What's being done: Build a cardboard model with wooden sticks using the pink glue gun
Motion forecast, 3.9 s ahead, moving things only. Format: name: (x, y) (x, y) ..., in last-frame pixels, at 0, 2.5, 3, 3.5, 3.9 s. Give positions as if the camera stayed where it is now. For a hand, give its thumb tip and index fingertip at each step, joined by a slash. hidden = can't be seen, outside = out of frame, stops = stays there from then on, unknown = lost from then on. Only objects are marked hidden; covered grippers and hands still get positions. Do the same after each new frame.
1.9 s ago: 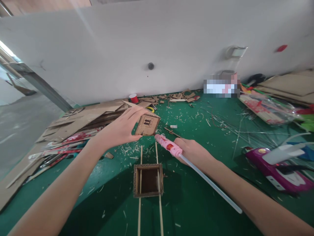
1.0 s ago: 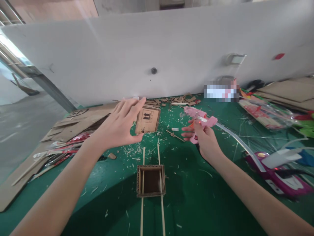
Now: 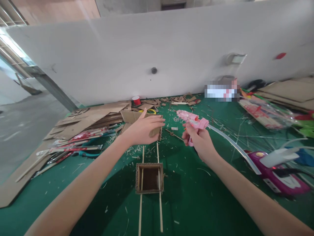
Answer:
pink glue gun: (193, 121) (197, 117) (199, 118) (193, 124) (193, 124)
long folded cardboard piece: (153, 130) (144, 88) (149, 98) (147, 98) (153, 108)
left hand: (157, 134)/(165, 127) (117, 88)/(119, 76) (118, 96)/(121, 83) (116, 98)/(118, 86) (128, 92)/(128, 87)
right hand: (186, 123)/(183, 131) (187, 120)/(188, 123) (201, 127)/(201, 119) (200, 118)/(200, 112) (185, 102)/(179, 92)

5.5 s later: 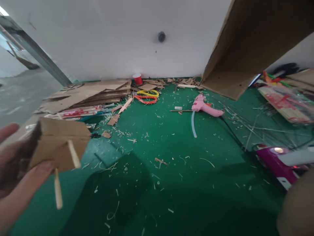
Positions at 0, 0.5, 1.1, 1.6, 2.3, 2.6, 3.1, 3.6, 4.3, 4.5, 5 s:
long folded cardboard piece: hidden hidden (240, 8) (229, 16) (223, 20) (215, 24) (217, 26) (197, 53) (196, 48) (202, 43) (166, 80)
small cardboard box with wooden sticks: hidden (153, 129) (142, 99) (130, 99) stops

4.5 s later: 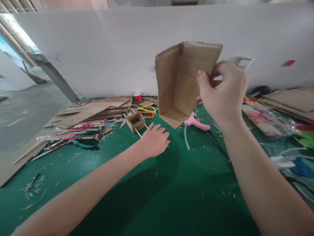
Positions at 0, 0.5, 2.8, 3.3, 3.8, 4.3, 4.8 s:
pink glue gun: (195, 122) hidden (192, 87) (188, 92) (174, 110) (156, 113) (153, 113)
long folded cardboard piece: (182, 84) (160, 104) (153, 119) (150, 113) (148, 107) (144, 96) (147, 97)
left hand: (170, 139)/(168, 134) (138, 111)/(137, 110) (137, 89)/(146, 101) unknown
right hand: (201, 71)/(206, 83) (173, 95)/(177, 100) (195, 85)/(186, 105) (193, 86)/(186, 115) (177, 113)/(183, 126) (153, 119)/(170, 128) (152, 117)/(165, 128)

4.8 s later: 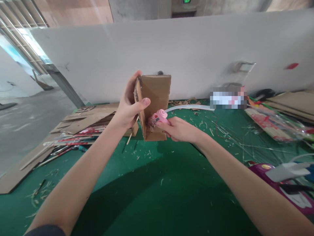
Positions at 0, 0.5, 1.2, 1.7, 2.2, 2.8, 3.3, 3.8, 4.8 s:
left hand: (148, 105)/(142, 73) (148, 103)/(140, 76) (149, 107)/(142, 76) (148, 105)/(139, 76) (149, 108)/(141, 76) (149, 109)/(138, 77) (151, 112)/(140, 77) (147, 105)/(135, 77) (144, 106)/(137, 75)
right hand: (157, 123)/(170, 134) (154, 127)/(171, 135) (154, 126)/(170, 137) (155, 124)/(168, 137) (156, 119)/(162, 133) (156, 125)/(170, 136) (156, 122)/(169, 135) (154, 129)/(172, 139) (159, 118)/(166, 132)

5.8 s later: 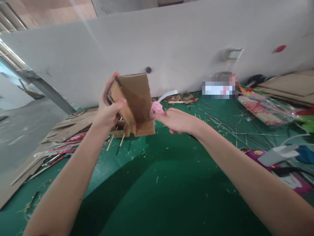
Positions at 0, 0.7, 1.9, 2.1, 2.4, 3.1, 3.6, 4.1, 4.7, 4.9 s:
pink glue gun: (156, 109) (159, 108) (165, 89) (164, 92) (159, 103) (147, 114) (146, 117) (142, 124) (146, 118) (144, 123)
long folded cardboard piece: (134, 105) (132, 104) (132, 107) (121, 95) (115, 90) (123, 100) (129, 104) (130, 105) (133, 106) (134, 106)
left hand: (127, 100)/(117, 74) (121, 91)/(113, 76) (107, 85)/(108, 94) (93, 76)/(94, 82) (85, 72)/(82, 70) (113, 101)/(104, 72) (119, 103)/(115, 80) (122, 103)/(118, 81) (126, 104)/(121, 84) (128, 104)/(123, 85)
right hand: (152, 115)/(165, 127) (155, 112)/(170, 122) (153, 106)/(158, 99) (152, 109)/(156, 104) (151, 115)/(153, 110) (144, 121)/(156, 132) (142, 125)/(155, 133) (139, 134)/(157, 138) (143, 126)/(155, 133) (140, 133)/(156, 139)

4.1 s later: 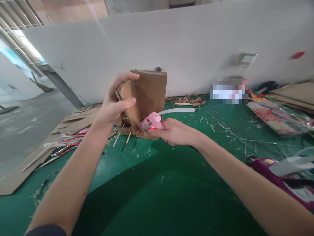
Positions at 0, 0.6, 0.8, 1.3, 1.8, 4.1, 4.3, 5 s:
pink glue gun: (153, 123) (156, 117) (154, 122) (160, 116) (186, 95) (173, 110) (175, 111) (178, 110)
long folded cardboard piece: (144, 103) (147, 104) (147, 105) (147, 110) (143, 118) (142, 107) stops
left hand: (138, 101)/(135, 79) (141, 102)/(137, 82) (142, 102)/(139, 83) (143, 92)/(138, 85) (129, 89)/(129, 100) (123, 97)/(123, 102) (121, 95)/(122, 101) (122, 97)/(122, 101)
right hand: (149, 132)/(166, 138) (152, 124)/(164, 132) (149, 131)/(165, 139) (157, 127)/(174, 133) (180, 112)/(205, 120) (170, 121)/(178, 124) (173, 124)/(176, 125) (178, 123)/(180, 125)

